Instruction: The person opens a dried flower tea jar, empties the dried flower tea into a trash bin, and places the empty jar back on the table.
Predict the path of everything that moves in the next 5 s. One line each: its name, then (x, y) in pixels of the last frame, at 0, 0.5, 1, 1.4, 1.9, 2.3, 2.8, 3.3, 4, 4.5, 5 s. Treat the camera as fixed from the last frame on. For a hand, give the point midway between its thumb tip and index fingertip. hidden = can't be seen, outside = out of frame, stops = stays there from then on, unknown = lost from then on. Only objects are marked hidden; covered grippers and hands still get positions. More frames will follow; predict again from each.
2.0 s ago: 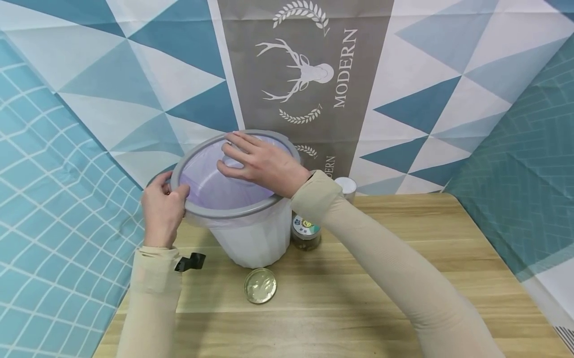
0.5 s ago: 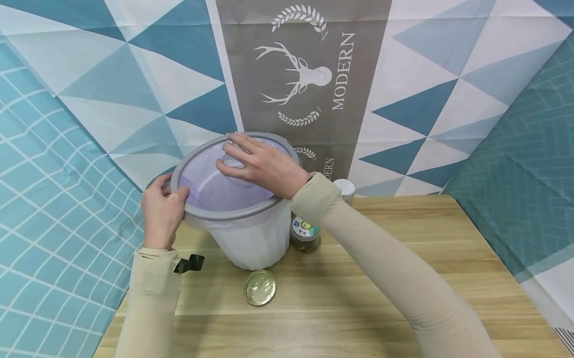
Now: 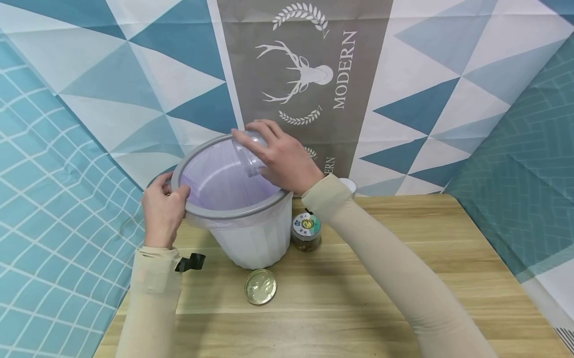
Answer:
small empty clear jar: (253, 153) (272, 150) (289, 155) (297, 182) (303, 219) (302, 238) (298, 254) (293, 259) (293, 266) stops
left hand: (171, 179) (169, 177) (157, 178) (221, 223) (267, 252) (275, 267) (275, 279) (273, 284) (277, 288) (276, 294) unknown
right hand: (239, 146) (259, 145) (276, 152) (285, 180) (292, 217) (292, 239) (289, 257) (286, 263) (286, 268) stops

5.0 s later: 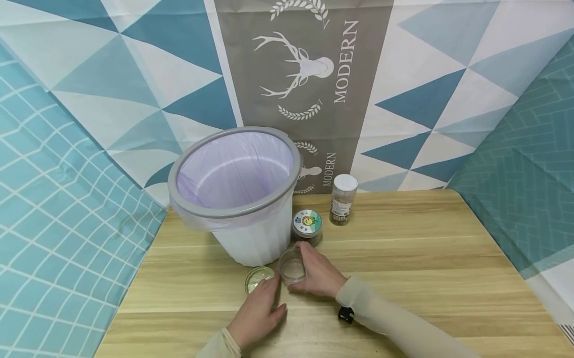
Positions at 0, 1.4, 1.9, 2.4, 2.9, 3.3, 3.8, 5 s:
clear dried flower tea jar: (307, 233) (307, 233) (308, 231) (313, 227) (321, 225) (315, 239) (313, 244) (321, 244)
clear lid with cartoon label: (307, 221) (307, 221) (307, 220) (313, 216) (323, 212) (320, 223) (316, 230) (318, 231)
right hand: (286, 269) (308, 219) (303, 223) (309, 218) (317, 213) (314, 223) (310, 230) (315, 238)

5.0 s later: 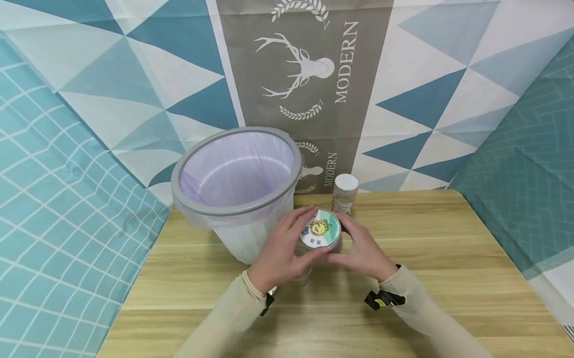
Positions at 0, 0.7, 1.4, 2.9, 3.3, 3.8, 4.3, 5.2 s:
clear dried flower tea jar: (321, 241) (325, 246) (328, 250) (329, 246) (333, 246) stops
clear lid with cartoon label: (318, 229) (318, 235) (320, 240) (315, 236) (320, 235) (318, 237) stops
right hand: (316, 237) (315, 247) (315, 247) (317, 248) (323, 245) stops

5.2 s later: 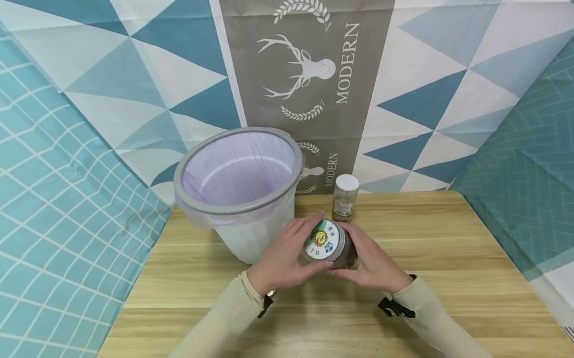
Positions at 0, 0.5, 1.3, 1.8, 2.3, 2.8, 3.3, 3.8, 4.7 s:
clear lid with cartoon label: (321, 239) (320, 241) (318, 236) (310, 239) (279, 263) (229, 278) (221, 282) (223, 287) (222, 288)
left hand: (324, 239) (323, 238) (325, 234) (318, 236) (282, 261) (226, 279) (221, 280) (221, 285) (219, 289)
right hand: (325, 249) (323, 250) (325, 252) (327, 251) (331, 250) (336, 248) stops

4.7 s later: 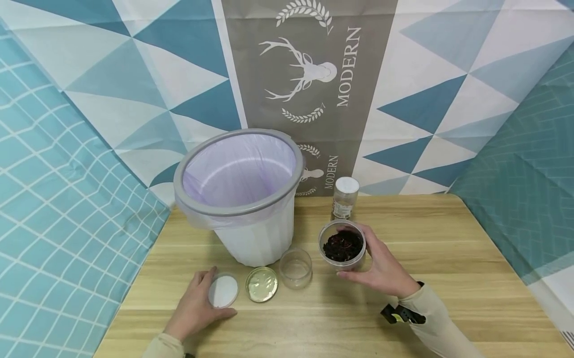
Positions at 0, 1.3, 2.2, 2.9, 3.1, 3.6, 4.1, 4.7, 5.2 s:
clear dried flower tea jar: (343, 246) (310, 147) (263, 146) (263, 144) (264, 146) (264, 147) (261, 148) (259, 150) (257, 151)
left hand: (218, 290) (173, 163) (175, 169) stops
right hand: (337, 250) (303, 149) (258, 146) stops

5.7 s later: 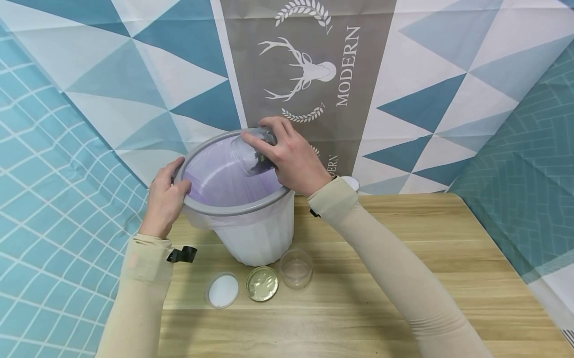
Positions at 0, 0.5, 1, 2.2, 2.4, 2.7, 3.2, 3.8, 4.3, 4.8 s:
clear dried flower tea jar: (255, 151) (254, 149) (255, 133) (256, 130) (256, 128) stops
right hand: (257, 142) (257, 139) (258, 122) (260, 118) (261, 117) (260, 115) (255, 115) (252, 116) stops

